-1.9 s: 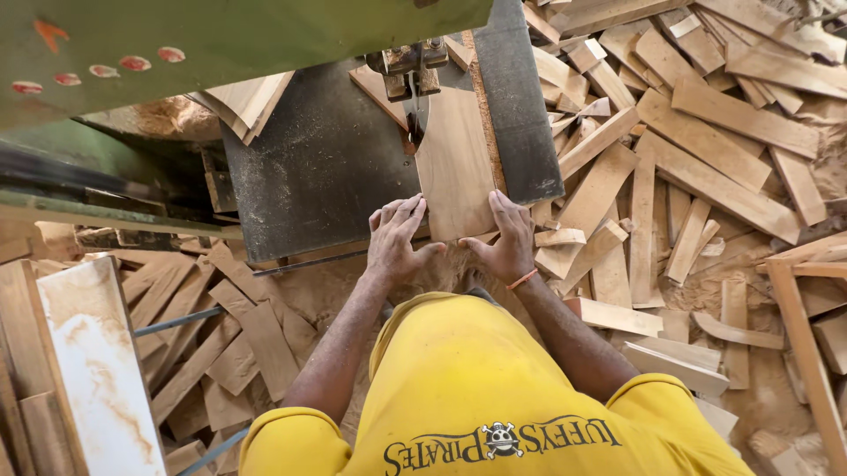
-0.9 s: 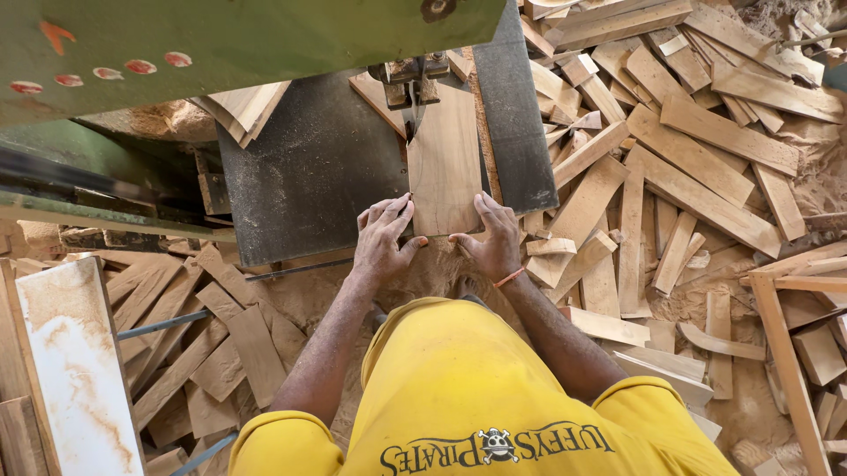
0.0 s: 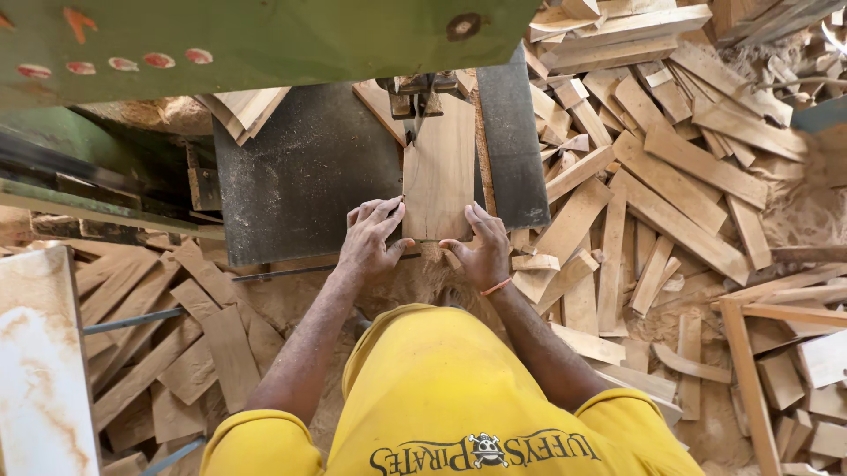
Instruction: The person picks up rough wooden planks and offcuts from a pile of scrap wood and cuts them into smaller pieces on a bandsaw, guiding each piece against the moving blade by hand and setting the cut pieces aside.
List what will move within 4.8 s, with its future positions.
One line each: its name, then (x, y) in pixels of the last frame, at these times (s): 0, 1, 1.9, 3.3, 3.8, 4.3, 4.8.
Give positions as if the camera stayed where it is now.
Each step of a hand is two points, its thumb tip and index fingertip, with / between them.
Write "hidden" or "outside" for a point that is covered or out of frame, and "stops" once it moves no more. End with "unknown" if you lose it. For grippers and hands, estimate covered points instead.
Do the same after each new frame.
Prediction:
wooden board with a curved cut edge: (439, 168) (438, 160) (438, 151) (433, 151) (450, 204) (448, 211) (448, 175)
left hand: (415, 244)/(399, 206) (418, 232)/(400, 195) (427, 222)/(405, 187) (425, 221)/(403, 188) (399, 259)/(392, 225) (415, 270)/(382, 218) (421, 238)/(390, 200)
right hand: (442, 247)/(469, 208) (444, 233)/(467, 195) (453, 214)/(472, 175) (454, 213)/(468, 179) (440, 294)/(450, 270) (472, 237)/(500, 190) (475, 198)/(495, 149)

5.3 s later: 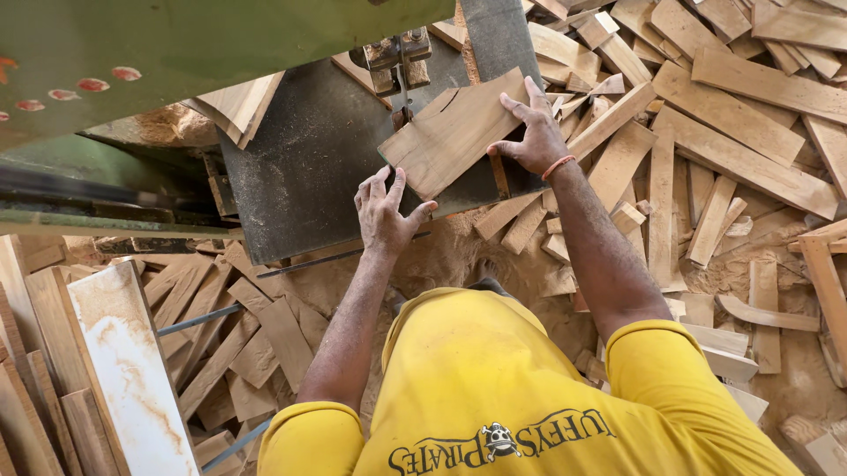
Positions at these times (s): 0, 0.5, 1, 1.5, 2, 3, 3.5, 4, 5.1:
wooden board with a curved cut edge: (454, 134) (453, 131) (452, 126) (451, 120) (448, 116) (443, 107) (437, 104) (439, 101) (449, 89)
left hand: (436, 205)/(397, 171) (437, 202)/(397, 168) (433, 196)/(395, 162) (430, 191)/(392, 155) (422, 185)/(388, 149) (410, 170)/(384, 142) (399, 167)/(376, 140) (396, 162)/(374, 134) (358, 117)/(349, 107)
right hand: (487, 155)/(502, 98) (487, 153)/(502, 96) (486, 147)/(502, 91) (482, 144)/(500, 86) (478, 140)/(499, 85) (468, 133)/(494, 81) (459, 133)/(488, 82) (457, 131)/(488, 79) (451, 123)/(492, 82)

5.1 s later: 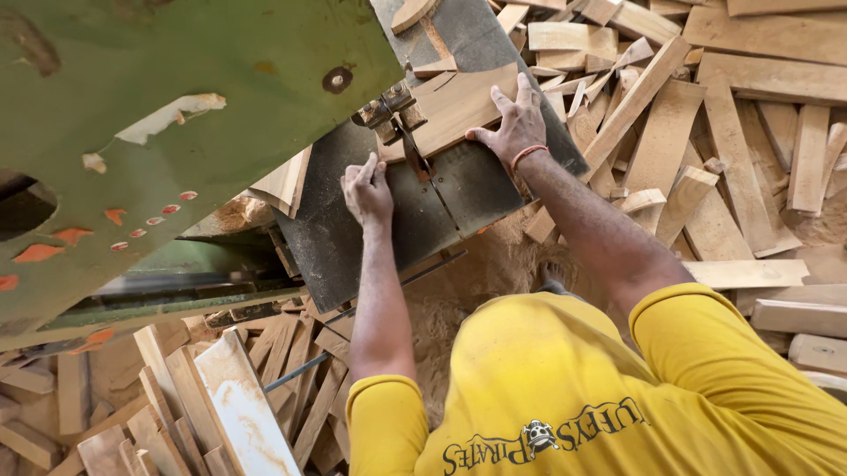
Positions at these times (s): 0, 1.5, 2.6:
wooden board with a curved cut edge: (458, 108) (456, 199) (452, 198)
left hand: (384, 158)/(374, 152) (418, 205)/(398, 195) (414, 202)/(395, 191)
right hand: (467, 139)/(497, 89) (495, 255)/(505, 194) (488, 256)/(500, 198)

